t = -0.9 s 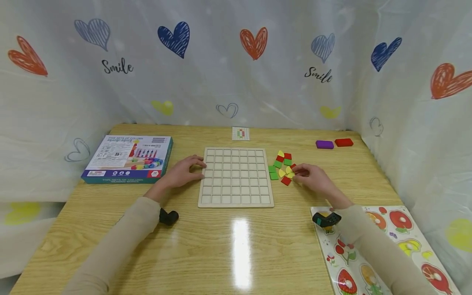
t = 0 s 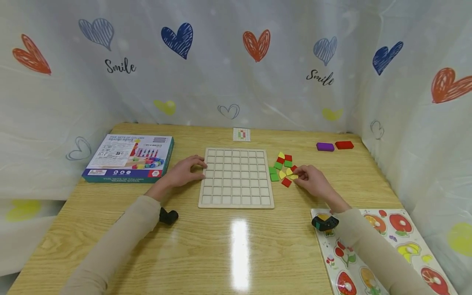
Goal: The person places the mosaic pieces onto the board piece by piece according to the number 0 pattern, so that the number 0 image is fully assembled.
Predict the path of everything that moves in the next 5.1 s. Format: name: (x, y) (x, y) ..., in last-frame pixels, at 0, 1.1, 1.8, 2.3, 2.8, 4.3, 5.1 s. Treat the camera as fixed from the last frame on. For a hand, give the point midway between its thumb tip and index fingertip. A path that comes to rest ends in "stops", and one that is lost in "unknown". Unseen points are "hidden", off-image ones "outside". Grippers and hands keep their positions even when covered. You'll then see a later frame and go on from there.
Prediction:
yellow triangle tile: (293, 177) (252, 161) (227, 159) stops
right hand: (293, 178) (251, 162) (225, 159) (225, 159) (225, 159) (292, 170) (287, 174)

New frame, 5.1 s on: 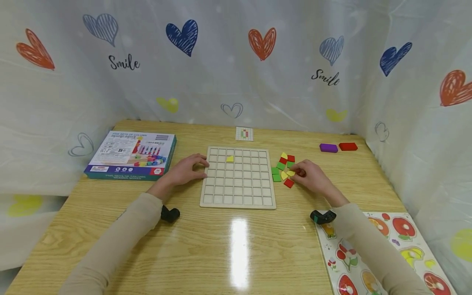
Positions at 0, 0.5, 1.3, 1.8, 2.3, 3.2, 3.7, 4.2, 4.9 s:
yellow triangle tile: (291, 173) (289, 174) (290, 174) (291, 174) (271, 159) (246, 159) stops
right hand: (290, 174) (288, 175) (289, 175) (289, 173) (270, 160) (242, 159) (243, 159) (243, 159) (254, 156)

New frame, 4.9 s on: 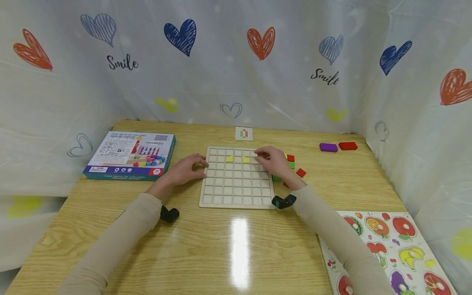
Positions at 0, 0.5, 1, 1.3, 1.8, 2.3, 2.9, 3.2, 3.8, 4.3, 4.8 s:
red square tile: (301, 173) (301, 173) (301, 173) (302, 172) (303, 172) (302, 170) (280, 160) (260, 156) (239, 158) stops
right hand: (254, 156) (300, 161) (302, 172) (299, 172) (302, 173) (301, 170) (278, 161) (258, 158) (236, 158) stops

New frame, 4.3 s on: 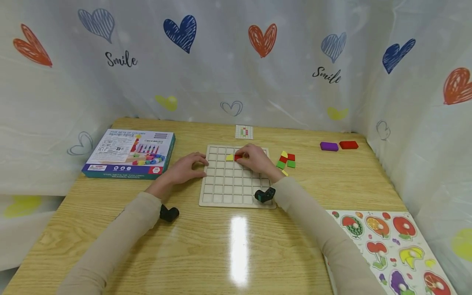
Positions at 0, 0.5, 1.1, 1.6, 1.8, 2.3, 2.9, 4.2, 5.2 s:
red square tile: (288, 182) (288, 182) (288, 182) (288, 182) (288, 182) (288, 182) (288, 182) (290, 182) (252, 164)
right hand: (234, 157) (234, 157) (229, 159) (229, 159) (230, 157) (259, 159) (287, 174) (288, 182) (251, 163)

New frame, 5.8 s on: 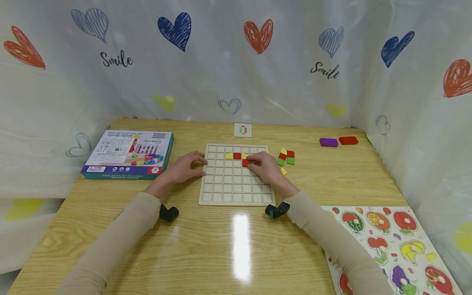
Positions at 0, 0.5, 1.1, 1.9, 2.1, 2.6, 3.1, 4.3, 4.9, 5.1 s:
red square tile: (291, 153) (291, 153) (291, 153) (291, 153) (291, 153) (291, 153) (292, 154) (294, 154) (267, 158) (253, 167)
right hand: (246, 162) (246, 163) (245, 163) (278, 153) (294, 151) (294, 154) (293, 154) (295, 154) (265, 159) (253, 166)

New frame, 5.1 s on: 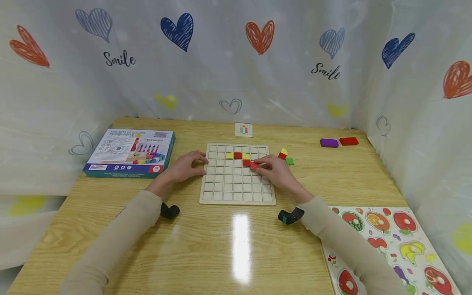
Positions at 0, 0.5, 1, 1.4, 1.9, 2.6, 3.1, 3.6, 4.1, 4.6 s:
right hand: (254, 166) (247, 170) (247, 171) (247, 171) (248, 169) (278, 153) (282, 153) (288, 153) stops

